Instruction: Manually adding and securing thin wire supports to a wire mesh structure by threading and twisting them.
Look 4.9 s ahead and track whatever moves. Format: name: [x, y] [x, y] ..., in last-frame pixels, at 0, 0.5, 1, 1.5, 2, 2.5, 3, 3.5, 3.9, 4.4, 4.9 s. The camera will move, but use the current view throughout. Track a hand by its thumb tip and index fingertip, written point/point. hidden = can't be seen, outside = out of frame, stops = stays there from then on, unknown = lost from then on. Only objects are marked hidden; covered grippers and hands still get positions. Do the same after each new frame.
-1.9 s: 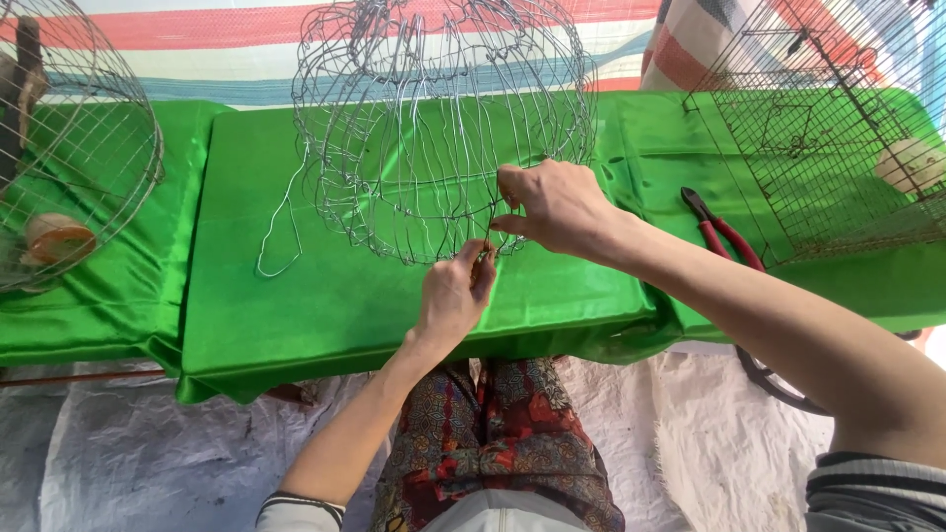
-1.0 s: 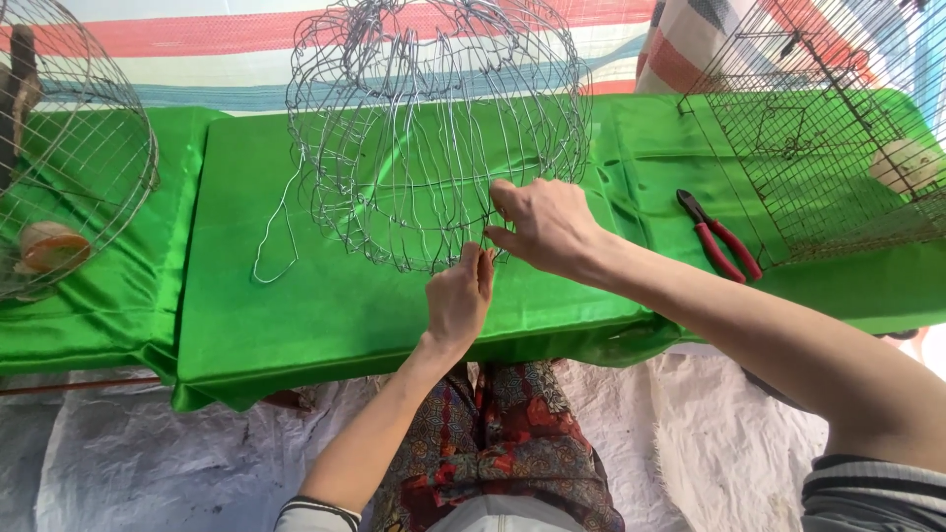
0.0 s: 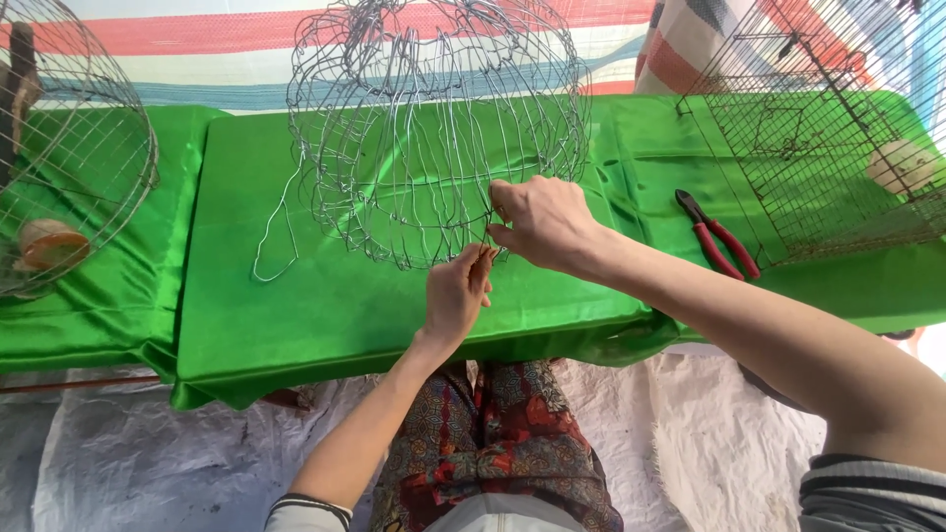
left hand: [492, 255]/[499, 260] [493, 273]/[501, 256] [504, 271]/[506, 257] [503, 271]/[499, 259] [492, 286]/[481, 253] [452, 253]/[445, 253] [405, 228]/[398, 223] [354, 229]/[347, 227] [432, 257]/[400, 235] [440, 260]/[398, 235] [440, 261]/[406, 237]
right hand: [496, 229]/[512, 217] [495, 230]/[508, 215] [504, 239]/[511, 206] [500, 189]/[504, 179] [501, 168]/[504, 169] [499, 168]/[504, 174] [534, 97]/[538, 100] [482, 48]/[483, 19] [438, 94]/[433, 71] [443, 224]/[410, 196] [452, 229]/[408, 202]

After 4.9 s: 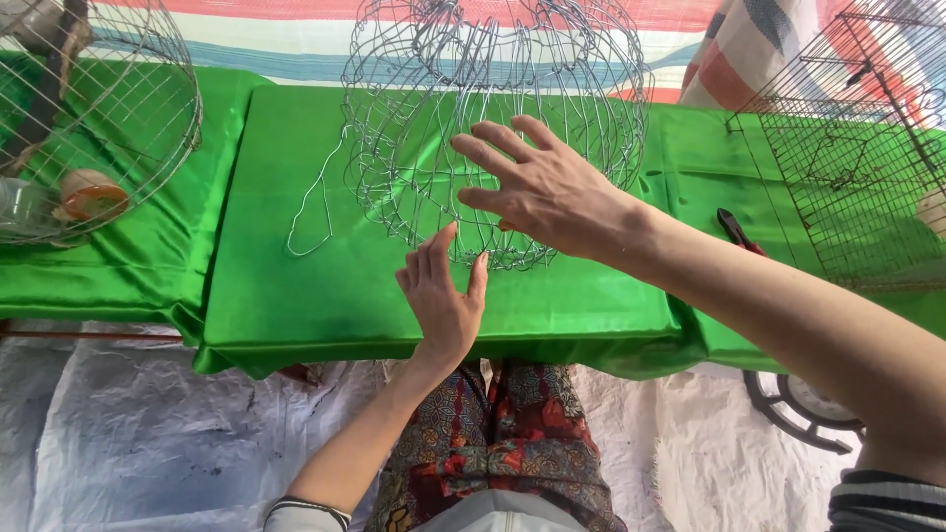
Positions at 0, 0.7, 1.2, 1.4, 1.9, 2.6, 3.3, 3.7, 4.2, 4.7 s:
left hand: [485, 255]/[455, 227] [475, 258]/[462, 231] [472, 256]/[464, 230] [471, 257]/[465, 232] [464, 263]/[464, 239] [462, 256]/[464, 240] [460, 257]/[464, 244] [462, 257]/[461, 243] [463, 262]/[458, 256] [460, 268]/[459, 261]
right hand: [504, 224]/[464, 192] [500, 213]/[475, 205] [492, 213]/[484, 214] [494, 210]/[488, 213] [491, 203]/[486, 211] [490, 200]/[490, 212] [486, 204]/[485, 213] [493, 204]/[487, 213] [495, 203]/[483, 212] [492, 199]/[478, 210]

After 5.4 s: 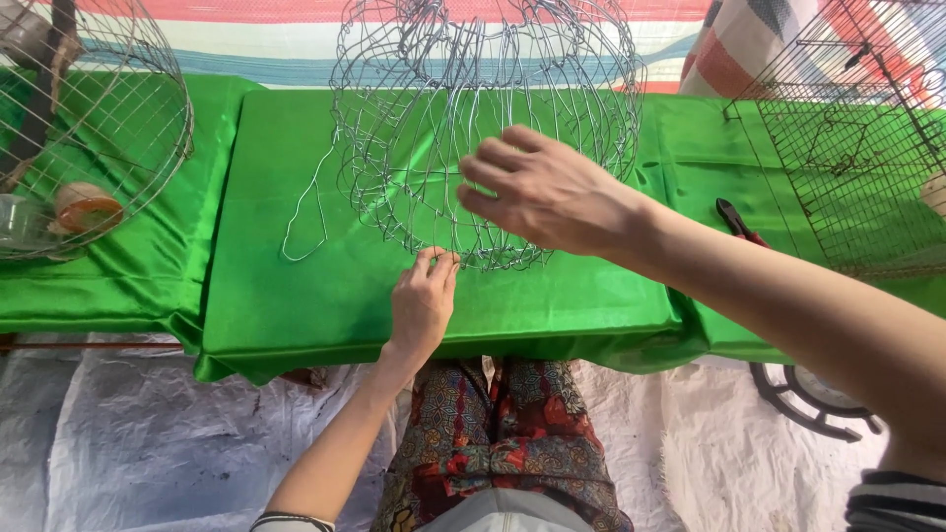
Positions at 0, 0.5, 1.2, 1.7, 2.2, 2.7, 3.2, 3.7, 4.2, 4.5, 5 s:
left hand: [455, 266]/[454, 262] [455, 267]/[455, 261] [456, 267]/[456, 262] [444, 273]/[443, 258] [486, 224]/[489, 217] [484, 221]/[489, 217] [476, 224]/[484, 221] [454, 224]/[438, 202] [468, 239]/[448, 211] [472, 246]/[446, 222] [479, 252]/[456, 220]
right hand: [489, 193]/[482, 192] [537, 183]/[529, 185] [499, 194]/[506, 200] [494, 197]/[497, 200] [495, 193]/[497, 195] [489, 197]/[488, 199] [489, 194]/[491, 201] [485, 183]/[470, 189] [489, 179]/[472, 184] [490, 177]/[476, 187] [491, 184]/[482, 190]

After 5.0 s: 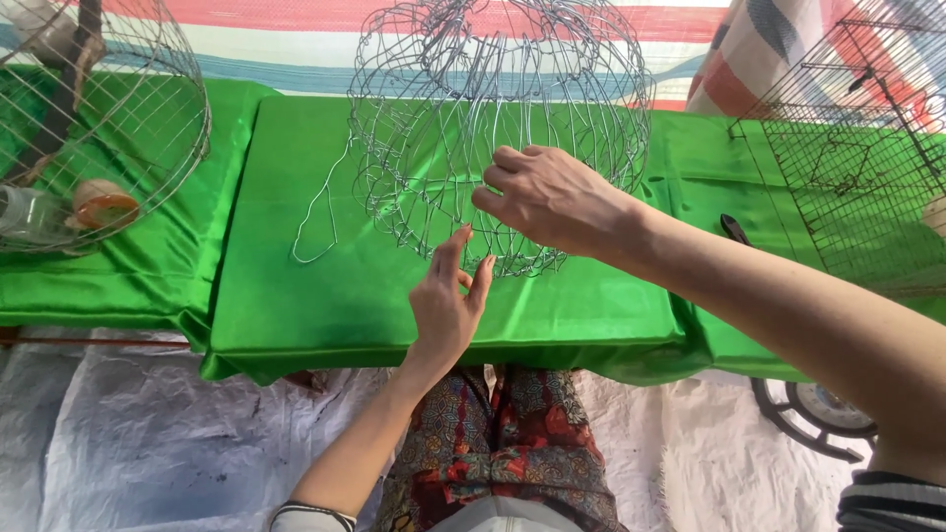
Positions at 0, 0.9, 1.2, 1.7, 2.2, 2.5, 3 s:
left hand: [490, 258]/[468, 227] [468, 241]/[482, 220] [460, 238]/[472, 216] [462, 238]/[470, 218] [462, 240]/[472, 219] [466, 245]/[474, 222] [478, 256]/[470, 237]
right hand: [504, 192]/[495, 198] [512, 195]/[498, 202] [491, 224]/[490, 226] [484, 223]/[496, 232] [483, 223]/[496, 229] [482, 219]/[493, 228] [497, 210]/[486, 216]

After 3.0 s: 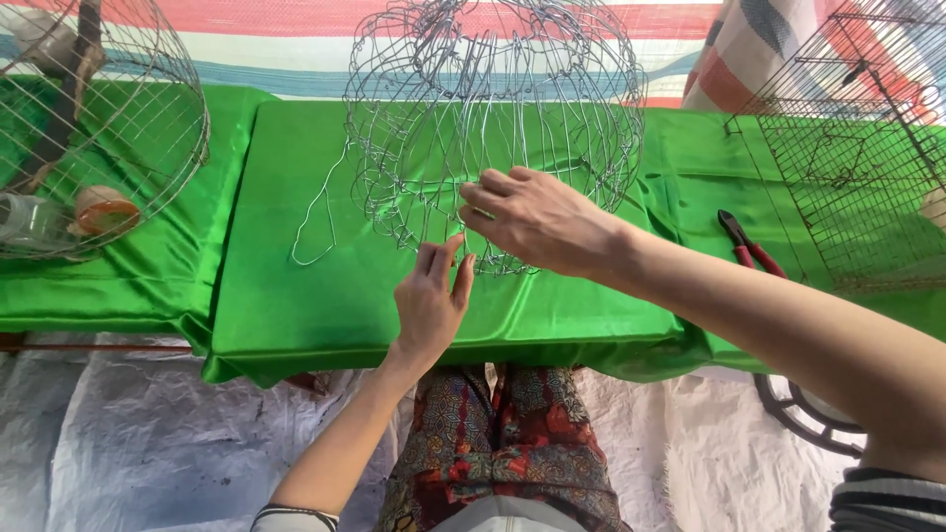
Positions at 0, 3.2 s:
left hand: [473, 257]/[465, 238] [389, 244]/[394, 241]
right hand: [490, 211]/[480, 217] outside

